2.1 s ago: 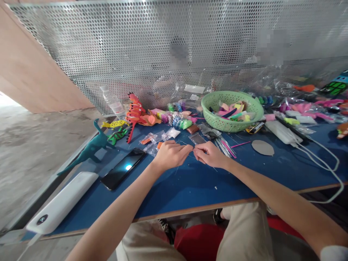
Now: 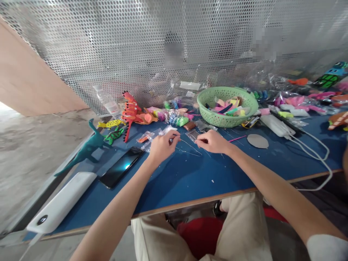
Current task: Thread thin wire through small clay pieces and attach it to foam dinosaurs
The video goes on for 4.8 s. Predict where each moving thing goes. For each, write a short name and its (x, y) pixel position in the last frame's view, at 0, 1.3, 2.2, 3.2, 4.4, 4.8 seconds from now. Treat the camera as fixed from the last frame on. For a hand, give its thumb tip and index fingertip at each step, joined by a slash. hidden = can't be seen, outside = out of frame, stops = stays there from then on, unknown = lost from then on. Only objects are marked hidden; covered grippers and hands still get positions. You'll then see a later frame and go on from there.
thin silver wire: (189, 150) (189, 150) (188, 150) (190, 153) (188, 163) (192, 161)
left hand: (178, 138)/(180, 136) (170, 135)/(171, 136) (165, 131)/(166, 129) (177, 142)/(171, 141) (181, 145)/(182, 145) (182, 146)/(181, 147)
right hand: (196, 142)/(202, 148) (199, 138)/(200, 141) (198, 138)/(198, 141) (201, 129)/(200, 131) (203, 143)/(201, 144) (192, 147)/(191, 147)

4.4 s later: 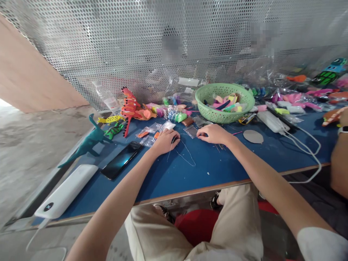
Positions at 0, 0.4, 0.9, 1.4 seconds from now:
thin silver wire: (185, 157) (189, 155) (192, 155) (194, 150)
right hand: (200, 138)/(198, 139) (188, 142)/(188, 142) (191, 133)/(188, 133) (191, 131)/(186, 131)

